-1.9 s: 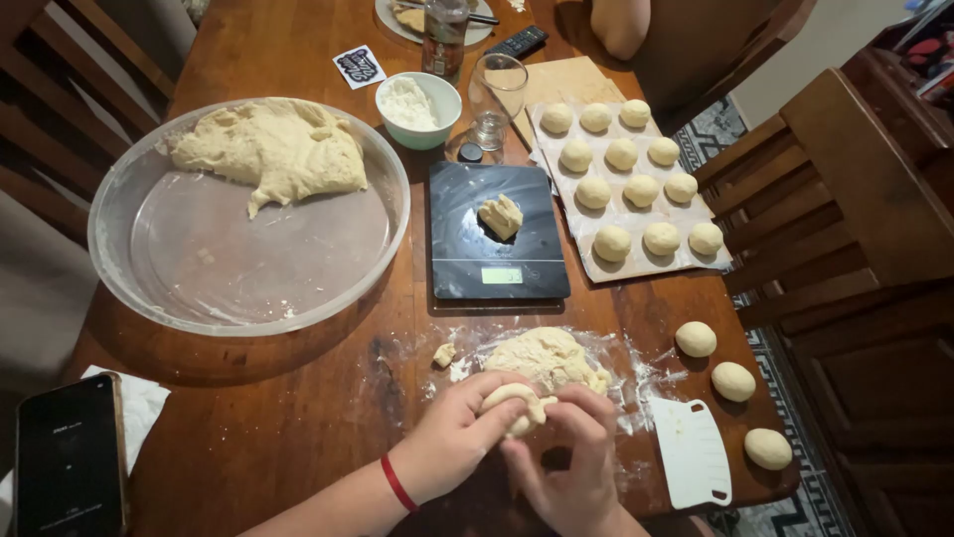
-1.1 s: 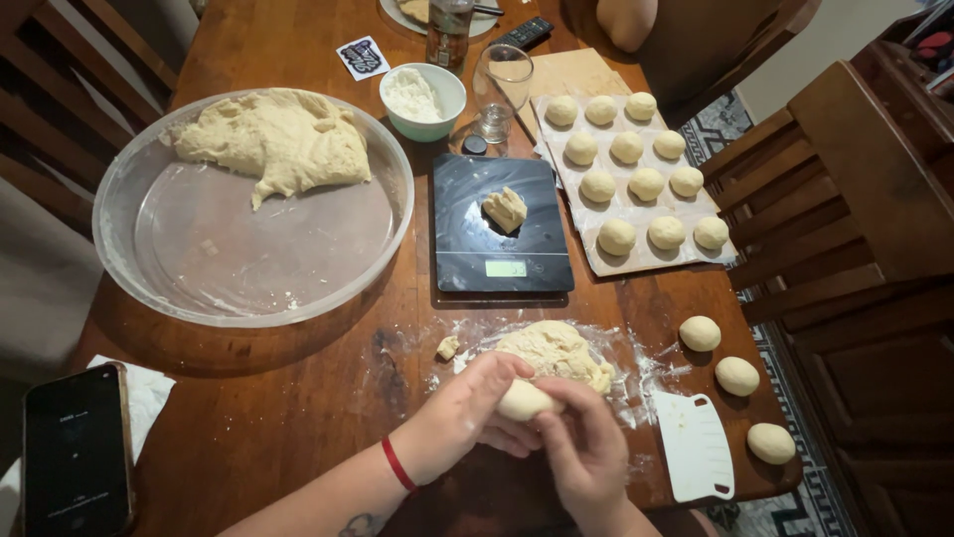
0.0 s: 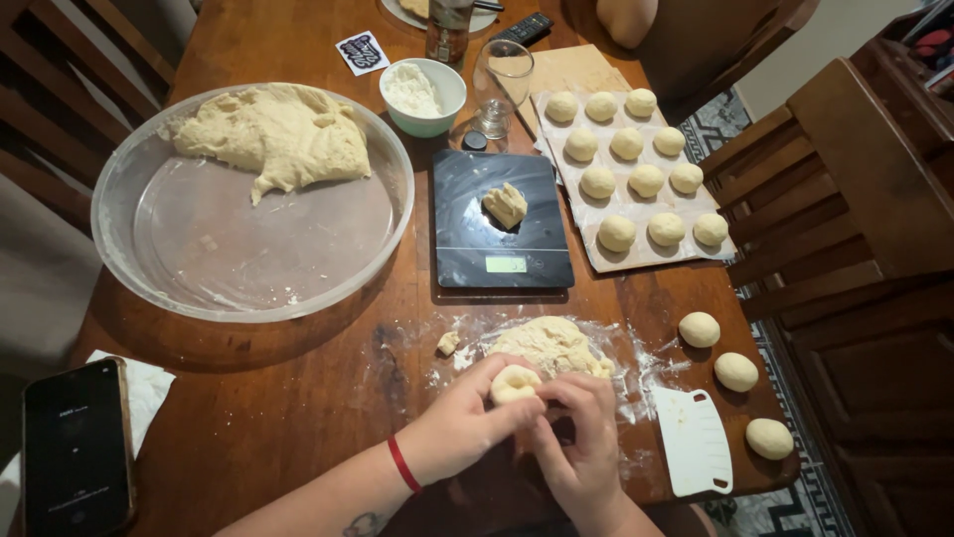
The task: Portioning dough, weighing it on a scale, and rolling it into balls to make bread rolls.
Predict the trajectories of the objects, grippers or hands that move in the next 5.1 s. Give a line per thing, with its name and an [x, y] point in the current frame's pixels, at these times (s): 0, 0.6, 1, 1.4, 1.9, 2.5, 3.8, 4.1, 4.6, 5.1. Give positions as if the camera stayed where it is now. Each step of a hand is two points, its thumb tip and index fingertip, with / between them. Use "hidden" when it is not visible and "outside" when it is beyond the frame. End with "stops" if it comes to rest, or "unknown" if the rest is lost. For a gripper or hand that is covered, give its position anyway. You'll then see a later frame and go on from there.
small dough ball: [514, 386] [546, 386] [526, 388] [520, 393] [520, 409] [511, 400] [500, 408] [507, 435] [656, 343] [654, 335]
left hand: [537, 404]/[537, 383] [532, 398]/[518, 368] [544, 415]/[542, 376] [520, 382]/[537, 384] [524, 381]/[553, 390] [537, 396]/[533, 409] [530, 418]/[540, 341] [537, 416]/[573, 404] [543, 445]/[554, 352] [532, 429]/[552, 357]
right hand: [532, 416]/[541, 390] [563, 411]/[574, 378] [540, 420]/[547, 395] [531, 421]/[538, 389] [536, 428]/[539, 401] [529, 424]/[538, 395] [527, 427]/[491, 409] [531, 429]/[501, 413] [653, 361]/[658, 325] [656, 352]/[658, 314]

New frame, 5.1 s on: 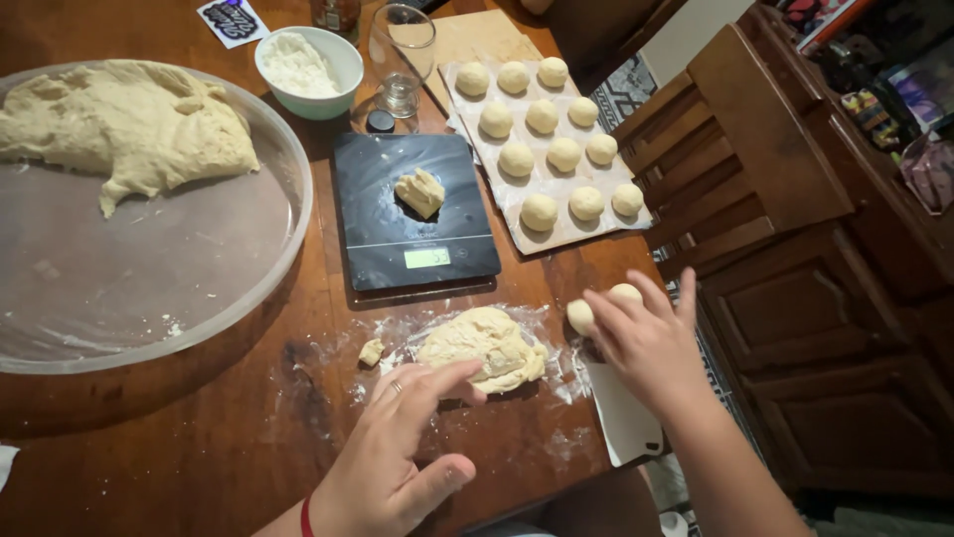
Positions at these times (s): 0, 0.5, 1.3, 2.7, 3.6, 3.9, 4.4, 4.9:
small dough ball: [583, 316] [578, 315] [573, 331] [563, 325] [556, 320] [551, 307] [553, 323] [567, 346]
left hand: [462, 463]/[481, 367] [461, 450]/[487, 379] [460, 450]/[486, 384] [456, 447]/[486, 385] [452, 450]/[485, 389] [453, 440]/[482, 381] stops
right hand: [586, 333]/[585, 295] [581, 330]/[574, 286] [579, 350]/[585, 315] [610, 346]/[613, 320] [578, 343]/[552, 301] [558, 314]/[542, 282] [558, 336]/[542, 297] [591, 371]/[581, 326]

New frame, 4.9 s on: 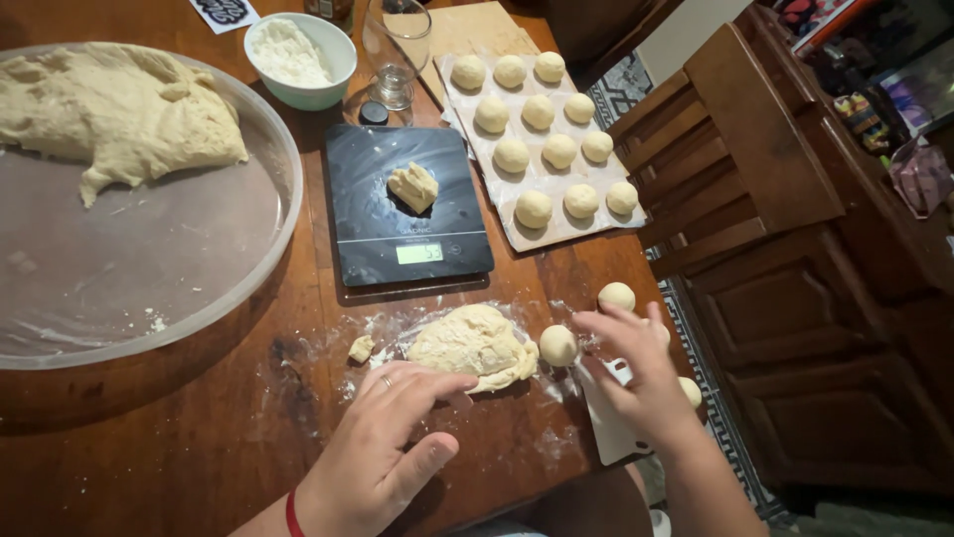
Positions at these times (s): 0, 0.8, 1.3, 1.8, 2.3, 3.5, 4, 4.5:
small dough ball: [558, 345] [558, 345] [558, 345] [537, 325] [563, 321] stops
white plastic dough scraper: [610, 419] [610, 419] [610, 419] [610, 419] [610, 419] [523, 266] [385, 144] [373, 129]
left hand: [446, 442]/[474, 384] [448, 449]/[476, 388] [449, 446]/[479, 386] [449, 453]/[481, 390] [451, 450]/[483, 391] [452, 449]/[472, 388] [434, 375]/[464, 383] [436, 370]/[448, 376]
right hand: [583, 370]/[574, 325] [584, 381]/[593, 380] [569, 390]/[566, 374] [533, 339]/[536, 290] [572, 358]/[572, 308] [580, 287]/[585, 219] [498, 183]/[472, 121] [470, 180]/[443, 141]

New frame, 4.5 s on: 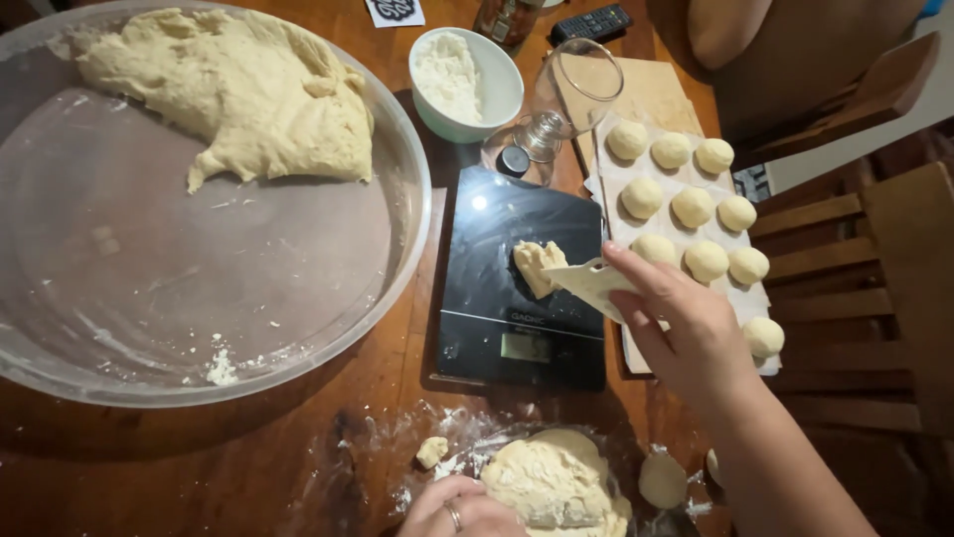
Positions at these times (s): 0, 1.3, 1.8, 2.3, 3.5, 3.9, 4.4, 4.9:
white plastic dough scraper: [596, 286] outside outside outside outside outside outside outside
floured slab of dough: [556, 483] [556, 483] [556, 483] [556, 483] [523, 506] outside outside outside
left hand: [511, 523]/[520, 527] outside/[518, 507] [473, 466]/[468, 459] [469, 494]/[467, 479] outside/[491, 479] outside outside/[464, 527] outside/[456, 533]
right hand: [622, 300]/[613, 252] [575, 494]/[587, 401] unknown

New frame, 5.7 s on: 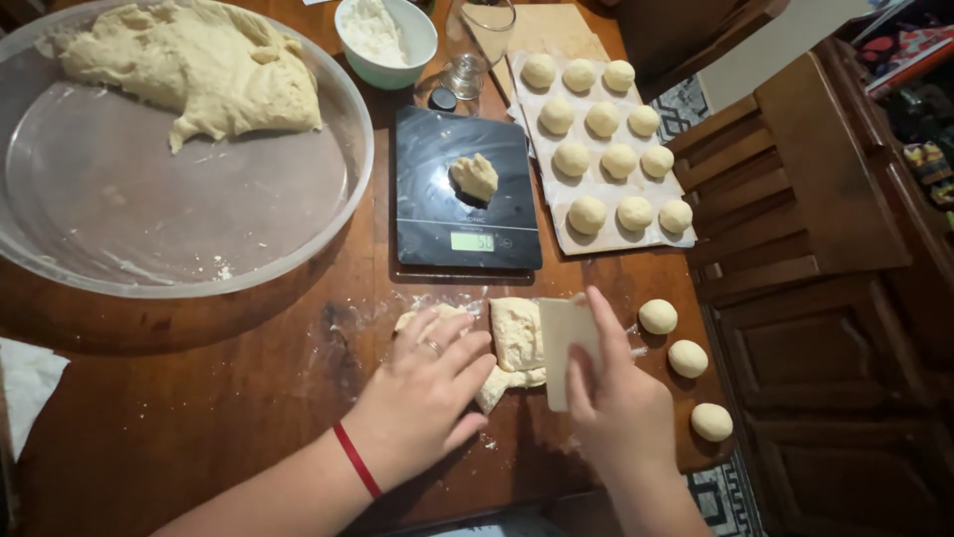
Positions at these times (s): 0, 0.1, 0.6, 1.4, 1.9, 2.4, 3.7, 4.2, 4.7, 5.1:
white plastic dough scraper: [568, 348] [556, 341] [553, 393] [536, 377] [595, 341] [497, 334] [643, 420] stops
small rough lump of dough: [474, 176] [474, 176] [474, 176] [474, 176] [474, 176] [474, 176] [474, 176] [489, 177] [494, 182] [599, 294]
left hand: [488, 420]/[492, 359] [484, 398]/[482, 370] [439, 373]/[444, 366] [458, 371]/[456, 358] [464, 381]/[472, 350] [461, 361]/[482, 311] [508, 357]/[513, 314] [490, 182]/[491, 137] [498, 197]/[489, 173] [614, 315]/[607, 303]
right hand: [575, 361]/[590, 294] [562, 351]/[576, 286] [557, 406]/[570, 337] [542, 377]/[558, 317] [615, 359]/[606, 343] [519, 338]/[517, 337] [668, 432]/[691, 400] [677, 435]/[690, 412] [680, 439]/[688, 417] [626, 449]/[681, 404]

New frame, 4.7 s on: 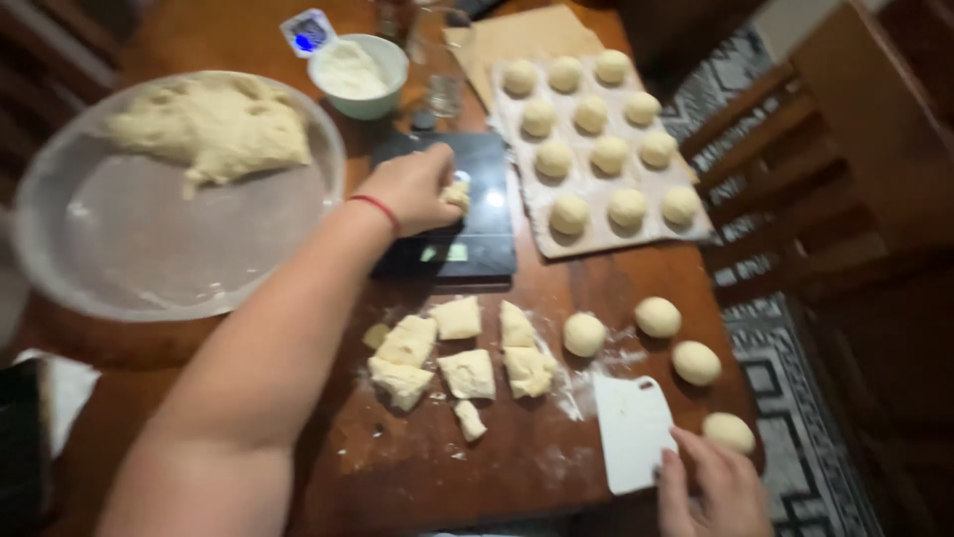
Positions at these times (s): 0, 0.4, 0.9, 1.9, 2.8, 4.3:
white plastic dough scraper: [634, 431] [627, 429] [611, 423] [578, 406] [517, 412] [520, 413]
small rough lump of dough: [455, 194] [538, 298] [553, 485] [496, 493] stops
left hand: [455, 209]/[445, 187] [546, 320]/[543, 307] [539, 485]/[552, 471] [489, 429]/[479, 342] [442, 331]/[464, 340] [465, 368]/[481, 358]
right hand: [669, 457]/[679, 432] [603, 467]/[670, 417] [592, 464]/[661, 402] [592, 416]/[595, 393] [523, 419]/[528, 389] [523, 420]/[534, 383]

